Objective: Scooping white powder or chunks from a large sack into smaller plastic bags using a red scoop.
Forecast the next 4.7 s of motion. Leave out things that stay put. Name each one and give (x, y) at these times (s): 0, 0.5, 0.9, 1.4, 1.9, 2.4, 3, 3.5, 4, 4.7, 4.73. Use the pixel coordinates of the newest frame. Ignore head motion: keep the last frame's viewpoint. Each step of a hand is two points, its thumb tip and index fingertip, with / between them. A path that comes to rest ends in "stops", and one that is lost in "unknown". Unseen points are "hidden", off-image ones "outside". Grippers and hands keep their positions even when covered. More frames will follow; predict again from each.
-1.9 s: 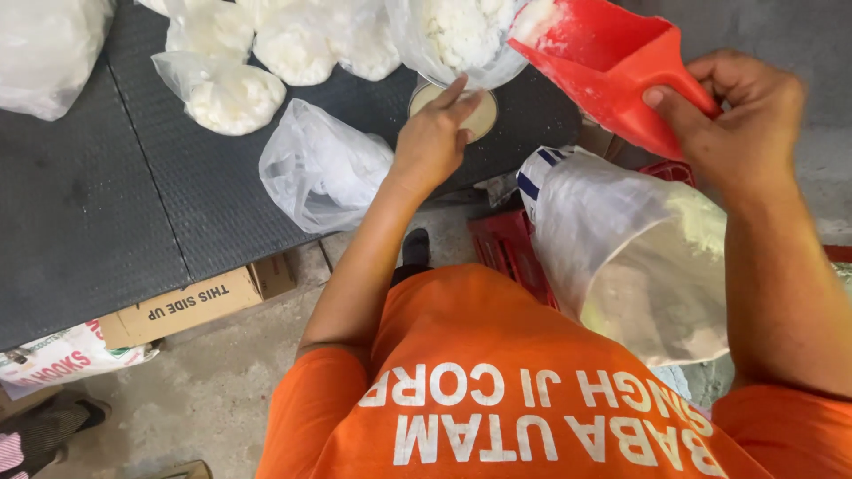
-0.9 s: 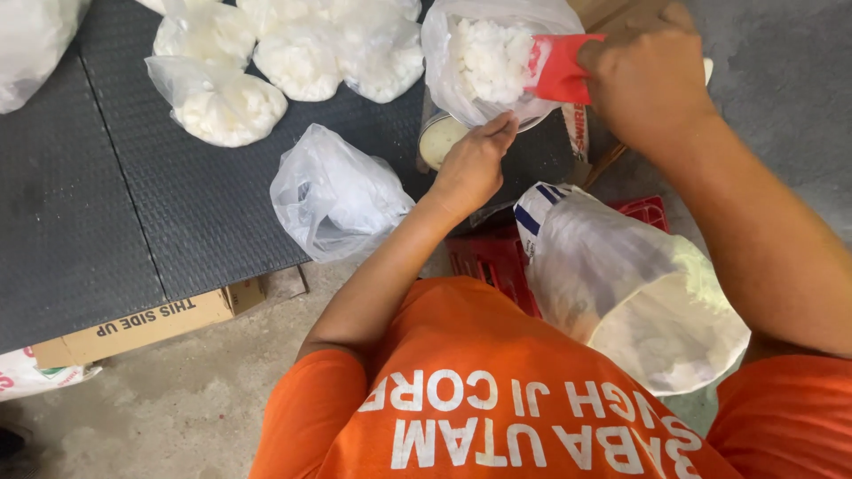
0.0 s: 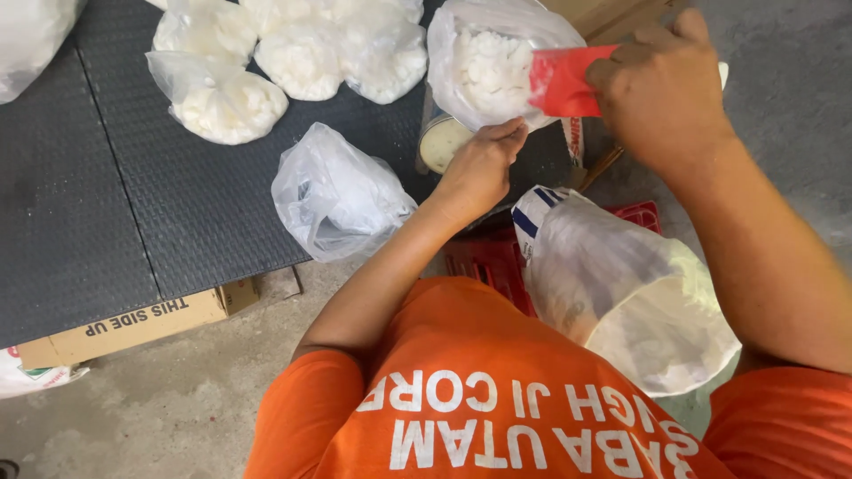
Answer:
red plastic scoop: (567, 81) (603, 85) (689, 180) (673, 303) (585, 259) (574, 251) (571, 263) (588, 264) (650, 297) (632, 171) (630, 164)
large white sack with plastic liner: (628, 293) (617, 279) (618, 279) (640, 255) (656, 274) (651, 279) (666, 292) (655, 279) (654, 265) (601, 274) (601, 274)
left hand: (503, 159)/(523, 128) (544, 215)/(570, 185) (602, 266)/(646, 229) (558, 219)/(613, 186) (584, 246)/(640, 223) (586, 254)/(633, 235) (612, 268)/(664, 252) (595, 236)/(661, 214) (605, 203)/(659, 173) (489, 164)/(511, 115) (484, 161)/(506, 112)
right hand: (606, 89)/(614, 92) (659, 128)/(667, 113) (714, 216)/(726, 216) (710, 343)/(718, 339) (588, 281)/(596, 269) (589, 268)/(586, 254) (575, 277)/(585, 268) (593, 286)/(604, 275) (669, 342)/(679, 340) (676, 221)/(688, 218) (676, 210)/(688, 206)

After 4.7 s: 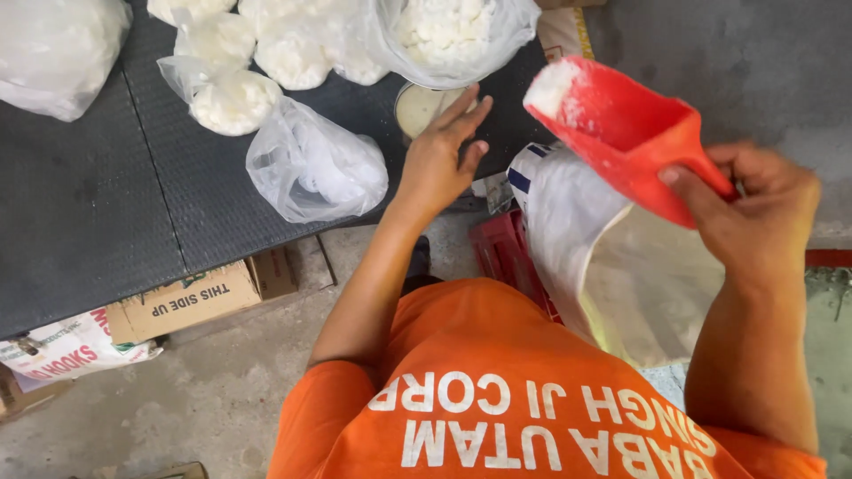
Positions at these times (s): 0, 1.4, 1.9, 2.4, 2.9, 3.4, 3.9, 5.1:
red plastic scoop: (623, 133) (471, 15) (485, 11) (521, 14) (624, 93) (755, 207) (631, 229) (626, 223)
large white sack with plastic liner: (623, 259) (623, 259) (623, 259) (623, 259) (623, 259) (627, 217) (648, 215) (658, 227)
left hand: (480, 147)/(492, 98) (465, 134)/(468, 88) (462, 133)/(464, 85) (443, 113)/(446, 66) (514, 151)/(529, 108) (585, 188)/(621, 157) (571, 205)/(613, 165) (595, 209)/(647, 177)
right hand: (676, 174)/(689, 169) (507, 20)/outside (532, 9)/(532, 7) (587, 43)/(581, 30) (667, 131)/(683, 124) (785, 280)/(805, 273) (641, 257)/(658, 241) (631, 253)/(649, 245)

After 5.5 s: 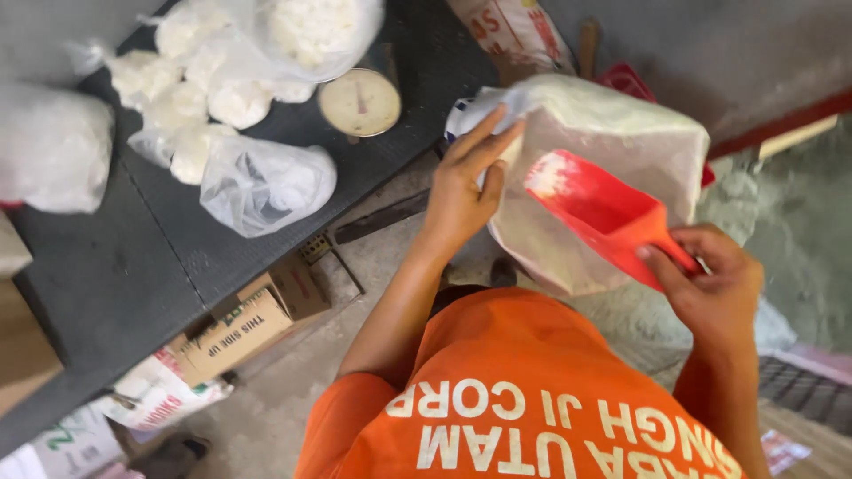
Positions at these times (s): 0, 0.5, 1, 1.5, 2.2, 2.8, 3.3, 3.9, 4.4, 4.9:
red plastic scoop: (602, 213) (421, 172) (151, 215) (5, 185) outside (137, 113) (488, 119) (621, 223) (626, 178) (598, 181)
large white sack with plastic liner: (592, 180) (558, 209) (558, 209) (558, 209) (558, 209) (558, 209) (558, 209) (583, 175) stops
left hand: (494, 166)/(516, 123) (439, 170)/(441, 130) (360, 179)/(346, 139) (380, 154)/(364, 108) (380, 152)/(365, 110) (409, 165)/(396, 119) (485, 175)/(489, 125) (520, 159)/(549, 122) (505, 144)/(529, 104) (502, 152)/(524, 105)
right hand: (643, 253)/(658, 250) (612, 160)/(631, 154) (509, 102)/(520, 93) (427, 51)/(431, 30) (367, 29)/(368, 28) (459, 52)/(451, 31) (637, 141)/(655, 139) (660, 250)/(672, 246) (581, 179)/(605, 146) (576, 180)/(578, 161)

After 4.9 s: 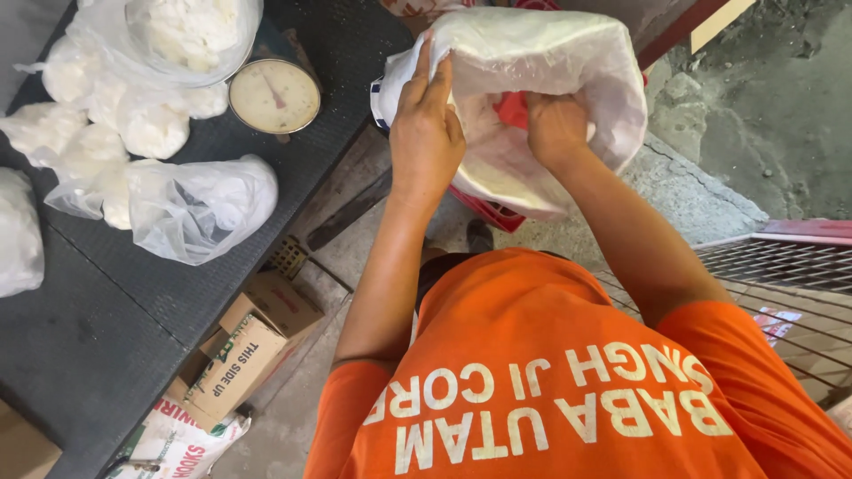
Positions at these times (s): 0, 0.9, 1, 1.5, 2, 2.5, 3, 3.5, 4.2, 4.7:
red plastic scoop: (514, 109) (506, 125) (521, 128) stops
large white sack with plastic liner: (526, 106) (526, 108) (531, 112) (530, 125) (531, 96) (532, 100) (518, 97) (518, 89) (524, 92) (512, 81)
left hand: (439, 110)/(444, 53) (427, 125)/(428, 63) (430, 121)/(430, 58) (429, 121)/(428, 58) (427, 116)/(422, 52) (424, 134)/(431, 72) (409, 134)/(403, 63) (405, 122)/(404, 51) (418, 68)/(421, 54) (410, 34)/(405, 30)
right hand: (534, 116)/(530, 96) (497, 54)/(497, 52) (500, 58)/(501, 53) (522, 63)/(531, 36) (517, 67)/(521, 29) (540, 30)/(542, 23) (538, 102)/(543, 74) (490, 116)/(498, 71) (517, 106)/(521, 68) (534, 57)/outside

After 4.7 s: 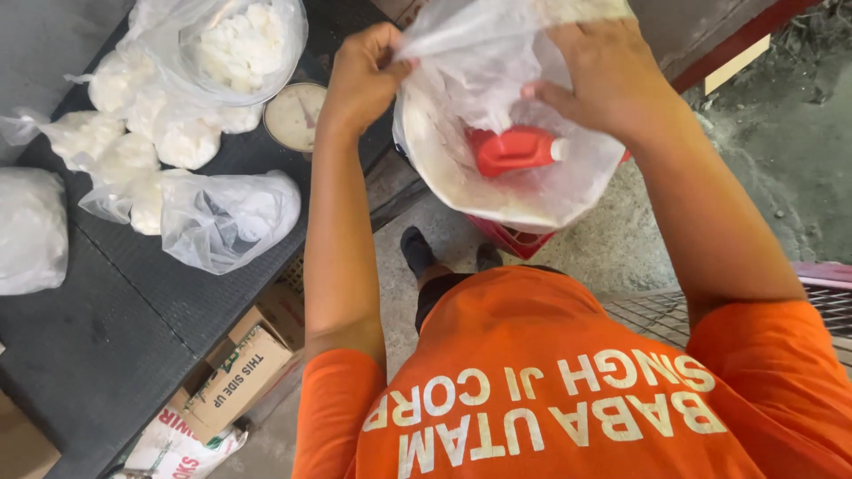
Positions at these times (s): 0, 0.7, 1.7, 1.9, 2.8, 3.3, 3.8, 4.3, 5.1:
red plastic scoop: (513, 149) (513, 149) (513, 149) (447, 165) (523, 122) (506, 145) (497, 148) (465, 229) (271, 132)
large white sack with plastic liner: (509, 113) (517, 115) (493, 129) (478, 133) (516, 121) (517, 120) (508, 115) (431, 138) (365, 256)
left hand: (415, 65)/(410, 61) (403, 93)/(370, 47) (413, 206)/(405, 162) (427, 195)/(420, 155) (437, 144)/(420, 71) (419, 143)/(422, 69) (426, 141)/(419, 75) (416, 137)/(388, 92) (395, 188)/(371, 150)
right hand: (529, 93)/(550, 38) outside (499, 156)/(499, 131) (515, 188)/(506, 164) (533, 134)/(543, 122) (519, 164)/(526, 143) (520, 168)/(531, 156) (584, 220)/(597, 209) (451, 60)/(465, 49)

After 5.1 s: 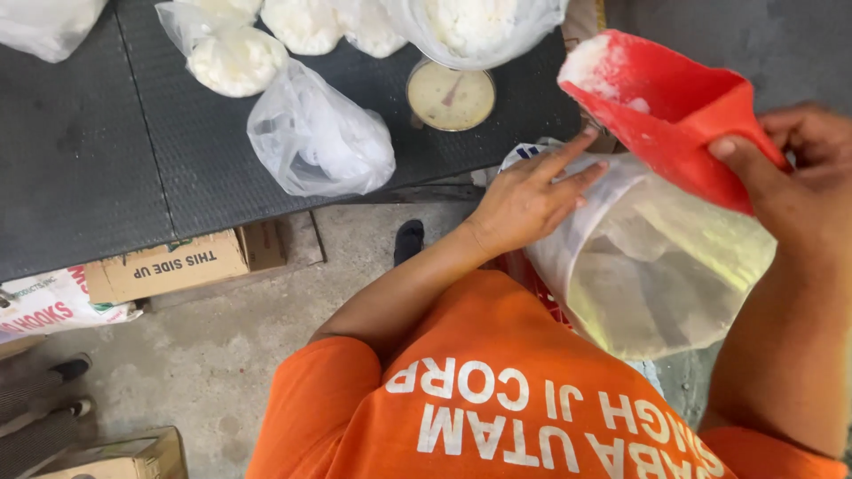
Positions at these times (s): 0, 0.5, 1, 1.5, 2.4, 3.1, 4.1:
red plastic scoop: (666, 113) (614, 33) (548, 38) (572, 32) (703, 105) (724, 271) (606, 223)
large white sack with plastic liner: (646, 253) (646, 253) (646, 253) (646, 253) (646, 253) (702, 193) (722, 209)
left hand: (579, 206)/(604, 166) (514, 142)/(517, 93) (519, 158)/(524, 111) (528, 160)/(533, 115) (576, 190)/(591, 140) (585, 221)/(607, 177) (580, 234)/(614, 166)
right hand: (729, 146)/(747, 146) (664, 47)/(694, 29) (570, 46)/(586, 24) (594, 47)/(611, 27) (725, 164)/(748, 154) (785, 317)/(799, 317) (617, 235)/(626, 230)

